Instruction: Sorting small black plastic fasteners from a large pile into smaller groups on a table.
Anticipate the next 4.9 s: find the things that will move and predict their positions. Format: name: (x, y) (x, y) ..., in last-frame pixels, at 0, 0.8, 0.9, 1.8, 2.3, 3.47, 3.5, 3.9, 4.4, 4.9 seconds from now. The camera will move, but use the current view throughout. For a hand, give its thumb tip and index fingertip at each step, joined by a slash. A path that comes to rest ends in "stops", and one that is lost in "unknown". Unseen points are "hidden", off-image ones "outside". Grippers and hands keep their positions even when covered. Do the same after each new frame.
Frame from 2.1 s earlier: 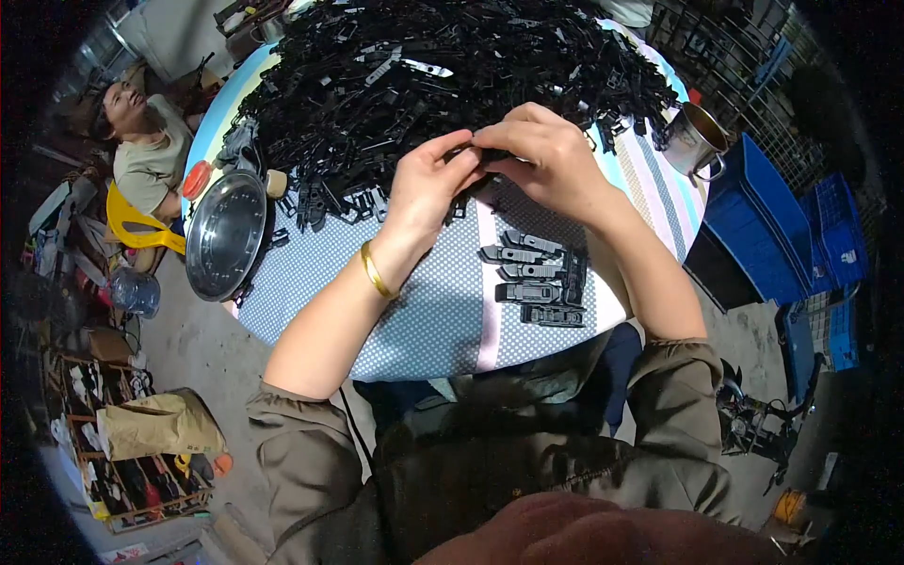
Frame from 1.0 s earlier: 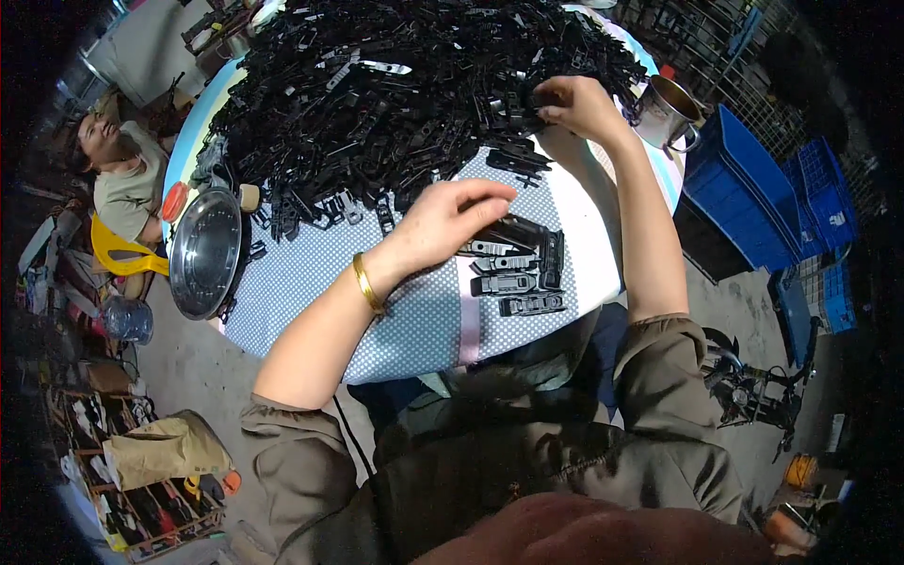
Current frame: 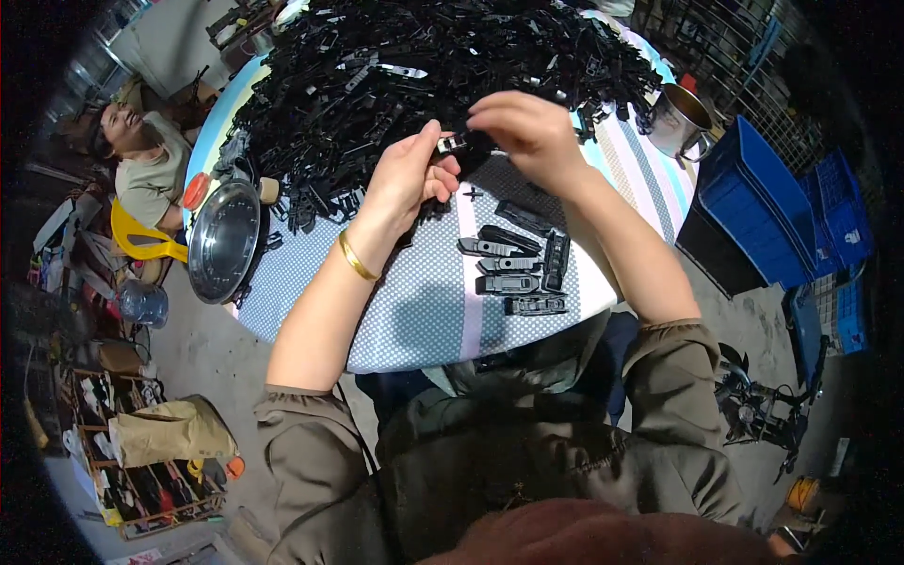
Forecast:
black plastic buckle fastener: (449, 144) (444, 143) (444, 146) (470, 161) (465, 156) (526, 254) (525, 257) (522, 284) stops
black plastic buckle fastener: hidden hidden hidden hidden hidden (548, 135) (546, 138) (472, 162) (482, 170) (480, 159)
left hand: (431, 125)/(455, 141) (424, 127)/(441, 132) (429, 133)/(447, 136) (448, 155)/(463, 150) (441, 152)/(458, 148) (518, 246)/(532, 227) (518, 247)/(532, 229) (478, 174)/(474, 138) (463, 168)/(468, 155) (452, 154)/(464, 150)
right hand: (496, 125)/(478, 117) (483, 140)/(469, 127) (482, 150)/(465, 138) (576, 140)/(575, 120) (489, 162)/(470, 140) (562, 142)/(557, 125) (562, 144)/(556, 126) (496, 165)/(494, 151) (625, 105)/(618, 94) (575, 94)/(578, 80)

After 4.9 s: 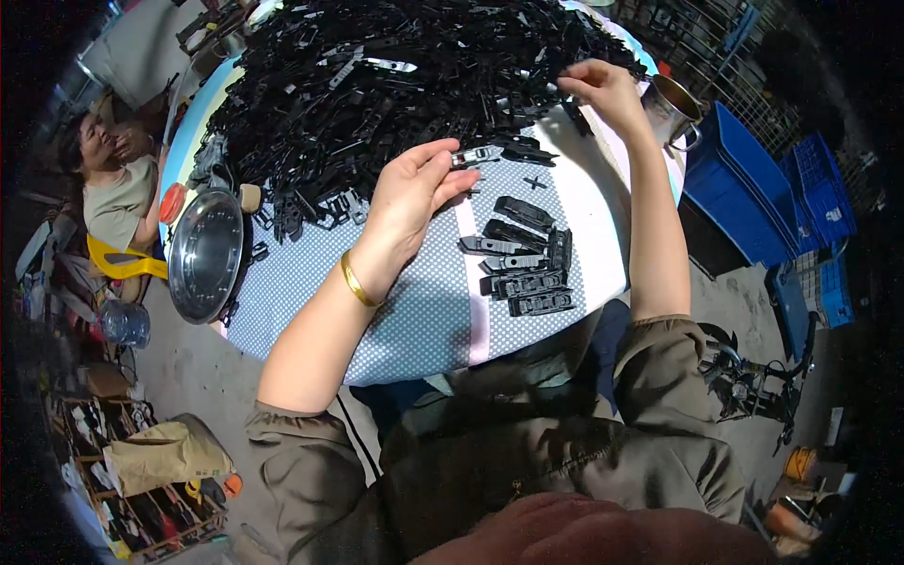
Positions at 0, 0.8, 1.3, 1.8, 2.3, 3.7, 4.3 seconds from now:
black plastic buckle fastener: (476, 155) (453, 155) (447, 158) (492, 183) (473, 166) (444, 145) (520, 246)
left hand: (447, 152)/(458, 146) (437, 146)/(453, 143) (432, 144)/(446, 136) (469, 171)/(479, 162) (446, 159)/(460, 154) (446, 145)/(439, 121) (517, 245)/(528, 214)
right hand: (567, 87)/(569, 72) (472, 158)/(464, 144) (466, 159)/(457, 150) (531, 74)/(523, 60) (497, 110)/(493, 74) (469, 149)/(455, 128) (539, 164)/(548, 146)

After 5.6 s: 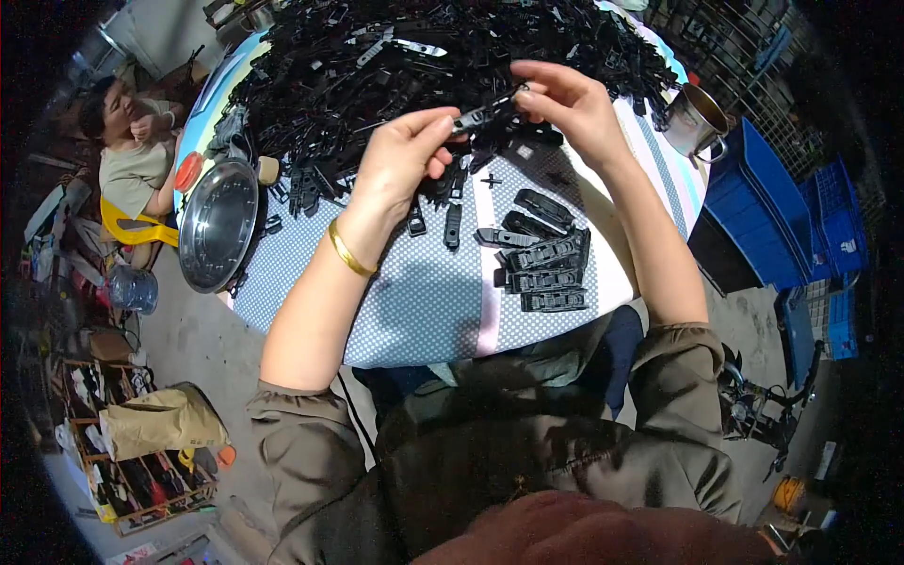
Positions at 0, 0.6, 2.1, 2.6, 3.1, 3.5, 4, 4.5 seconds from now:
black plastic buckle fastener: (483, 116) (475, 128) (472, 130) (475, 133) (480, 132) (478, 132) (508, 150) (543, 207)
left hand: (450, 120)/(458, 113) (453, 125)/(466, 118) (450, 120)/(463, 112) (454, 122)/(468, 111) (458, 129)/(471, 117) (479, 138)/(471, 114) (500, 165)/(505, 134) (425, 130)/(422, 116)
right hand: (518, 103)/(511, 76) (508, 128)/(494, 107) (511, 128)/(486, 90) (501, 138)/(487, 111) (506, 130)/(505, 116) (497, 128)/(497, 112) (539, 76)/(526, 71) (584, 73)/(578, 60)

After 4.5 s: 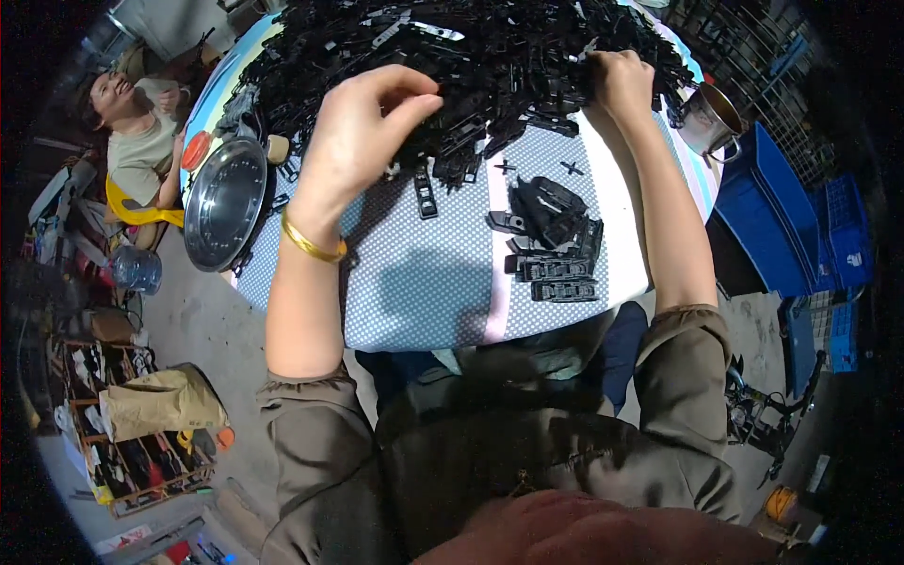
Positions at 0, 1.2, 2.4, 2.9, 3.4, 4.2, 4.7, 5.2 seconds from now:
black plastic buckle fastener: hidden (480, 118) (453, 90) (490, 119) (489, 121) (482, 121) (494, 130) (480, 259)
left hand: (440, 114)/(436, 100) (460, 109)/(474, 100) (436, 90)/(435, 75) (474, 116)/(478, 103) (466, 114)/(482, 110) (482, 116)/(482, 98) (492, 139)/(500, 109) (504, 191)/(507, 173)
right hand: (600, 67)/(593, 53) (502, 126)/(499, 103) (647, 88)/(650, 88) (613, 71)/(632, 73) (519, 114)/(520, 101) (499, 129)/(496, 98) (518, 108)/(503, 113) (510, 149)/(511, 129)

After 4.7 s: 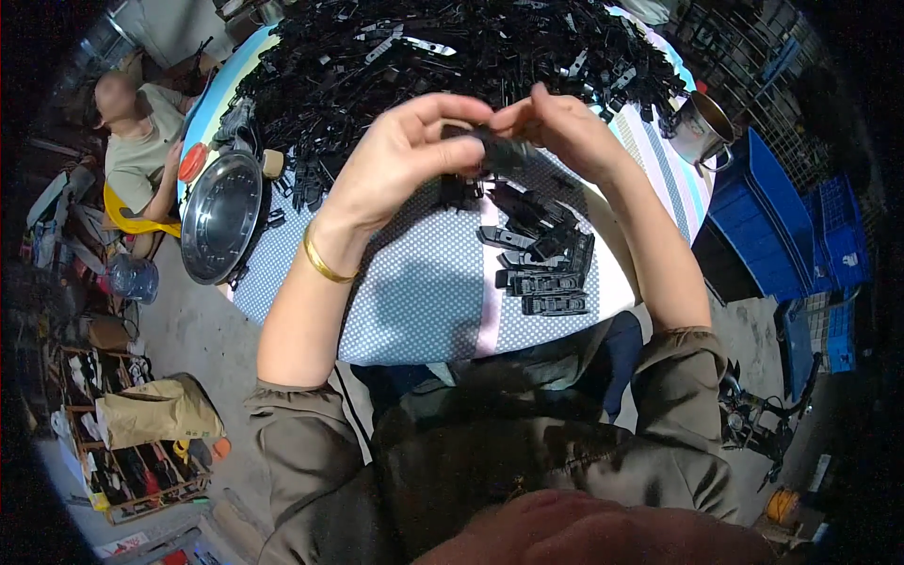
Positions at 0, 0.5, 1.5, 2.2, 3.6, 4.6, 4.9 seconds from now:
black plastic buckle fastener: (483, 145) (472, 272) stops
black plastic buckle fastener: hidden hidden (464, 135) (474, 127) (474, 124) (498, 145) (497, 150)
left hand: (481, 154)/(490, 124) (494, 205)/(497, 187) (452, 118)/(463, 106) (477, 139)/(465, 114) (473, 134)/(475, 112) (484, 136)/(490, 122) (490, 144)/(497, 130)
right hand: (508, 122)/(493, 127) (501, 163)/(502, 142) (489, 133)/(483, 120) (510, 131)/(498, 116) (525, 137)/(505, 125) (591, 60)/(590, 45) (577, 52)/(566, 42)

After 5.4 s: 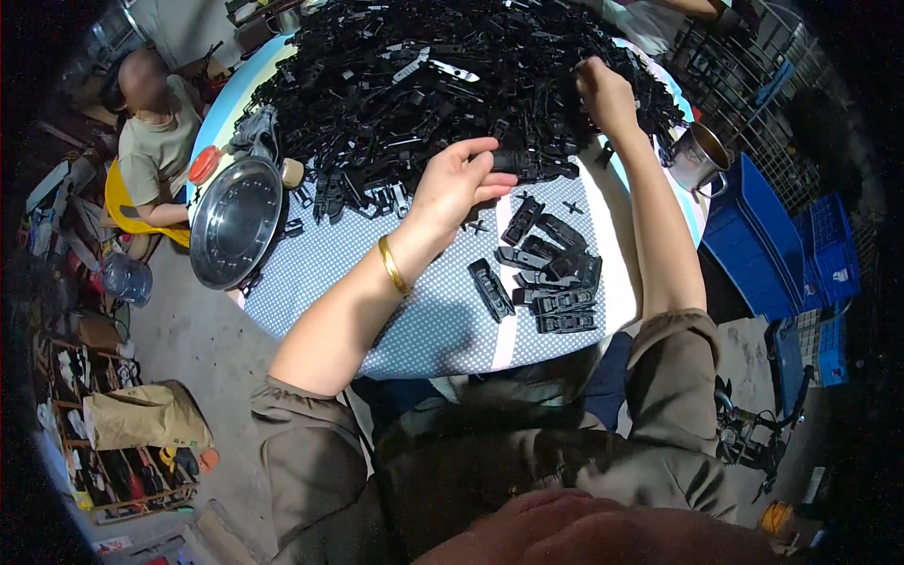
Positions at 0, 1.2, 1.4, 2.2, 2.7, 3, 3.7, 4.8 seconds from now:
black plastic buckle fastener: (508, 162) (489, 149) (499, 150) (531, 285) stops
black plastic buckle fastener: hidden hidden hidden (505, 175) (511, 127) (489, 147) (497, 144) (509, 172)
left hand: (491, 156)/(496, 146) (499, 153)/(495, 123) (496, 149)/(492, 111) (467, 218)/(492, 200) (483, 158)/(470, 139) (462, 127)/(473, 126) (490, 147)/(493, 128) (498, 163)/(501, 153)
right hand: (579, 79)/(577, 71) (514, 151)/(505, 131) (524, 142)/(510, 128) (518, 165)/(511, 146) (534, 128)/(524, 113) (516, 152)/(510, 133) (521, 139)/(524, 127) (595, 95)/(594, 95)

